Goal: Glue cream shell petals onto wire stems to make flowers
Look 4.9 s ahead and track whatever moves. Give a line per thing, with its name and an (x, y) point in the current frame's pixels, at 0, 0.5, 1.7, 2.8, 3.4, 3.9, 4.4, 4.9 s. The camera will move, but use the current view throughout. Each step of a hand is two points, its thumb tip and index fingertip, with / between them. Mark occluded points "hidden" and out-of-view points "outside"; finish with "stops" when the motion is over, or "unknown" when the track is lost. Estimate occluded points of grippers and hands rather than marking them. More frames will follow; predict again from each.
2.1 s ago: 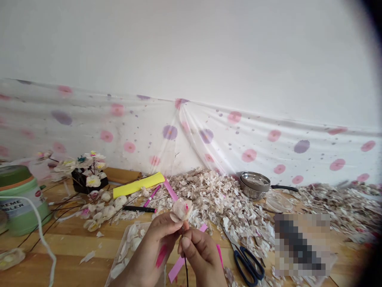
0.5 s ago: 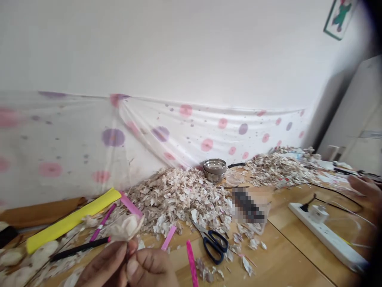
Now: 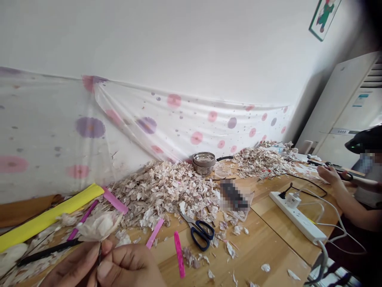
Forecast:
cream flower with pink center on a wire stem: (100, 227) (106, 222) (108, 219) (94, 226) (93, 224) (93, 224) (94, 224) (97, 221)
right hand: (103, 269)/outside (98, 266)/(95, 286) (107, 255)/(92, 285) (95, 260)/(108, 268) (96, 257)/(101, 278) (103, 249)/(101, 278) (105, 248)/(101, 273) (109, 243)/(102, 269)

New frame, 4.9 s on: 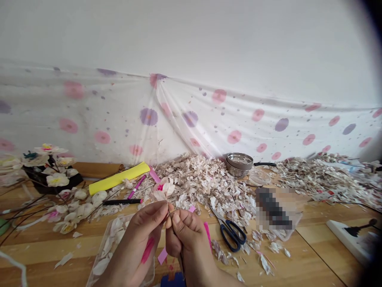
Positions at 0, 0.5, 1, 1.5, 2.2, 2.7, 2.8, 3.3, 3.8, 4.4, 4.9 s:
cream flower with pink center on a wire stem: (164, 191) (173, 184) (165, 187) (161, 184) (166, 187) (163, 186) (162, 188) (164, 204) (165, 219) (159, 219) (155, 198)
left hand: (169, 206)/(172, 209) (170, 205)/(169, 203) (170, 206)/(168, 205) (165, 202)/(163, 204) (170, 205)/(166, 203) (168, 201)/(168, 199) (166, 201)/(166, 200) (165, 210)/(165, 209) (169, 217)/(168, 221) (165, 213)/(160, 221) (164, 204)/(162, 199)
right hand: (175, 210)/(167, 228) (182, 204)/(174, 222) (172, 210)/(165, 224) (167, 214)/(166, 223) (171, 212)/(167, 233) (170, 214)/(168, 230) (169, 213)/(165, 233) (161, 217)/(158, 230) (177, 210)/(166, 221) (172, 213)/(162, 222) (165, 223)/(165, 233)

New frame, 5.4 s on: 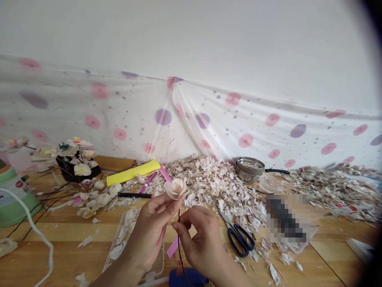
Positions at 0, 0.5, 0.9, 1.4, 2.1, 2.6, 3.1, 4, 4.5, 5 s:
cream flower with pink center on a wire stem: (176, 190) (177, 192) (182, 190) (185, 185) (206, 175) (202, 176) (202, 168) (191, 183) (126, 277) (112, 234)
left hand: (184, 199)/(182, 197) (184, 203)/(183, 197) (186, 205)/(186, 203) (190, 204)/(188, 205) (181, 200)/(175, 198) (172, 192)/(170, 190) (163, 185)/(177, 185) unknown
right hand: (176, 222)/(181, 231) (180, 219)/(188, 233) (175, 219)/(184, 231) (175, 217)/(185, 228) (193, 199)/(190, 212) (192, 199)/(185, 212) (196, 195)/(191, 205) (180, 218)/(182, 230) outside (179, 231)/(175, 248)

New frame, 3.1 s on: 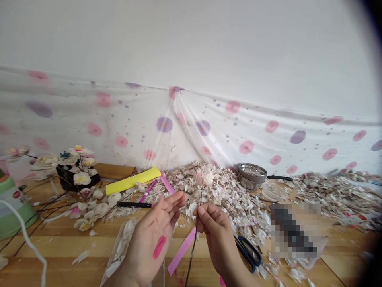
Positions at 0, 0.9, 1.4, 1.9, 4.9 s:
cream flower with pink center on a wire stem: (204, 177) (193, 193) outside (111, 250) (133, 222)
right hand: (198, 206)/(194, 216) (183, 231)/(184, 244) outside (181, 245)/(177, 264) outside

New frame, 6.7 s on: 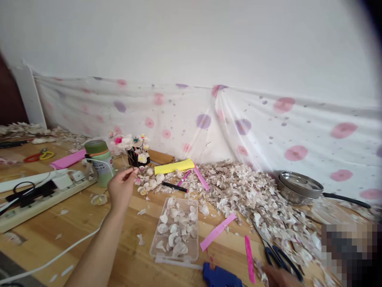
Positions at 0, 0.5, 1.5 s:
cream flower with pink center on a wire stem: (121, 142) (128, 136) (146, 154)
left hand: (137, 168)/(135, 167) (160, 174)/(157, 171) (175, 185)/(173, 184)

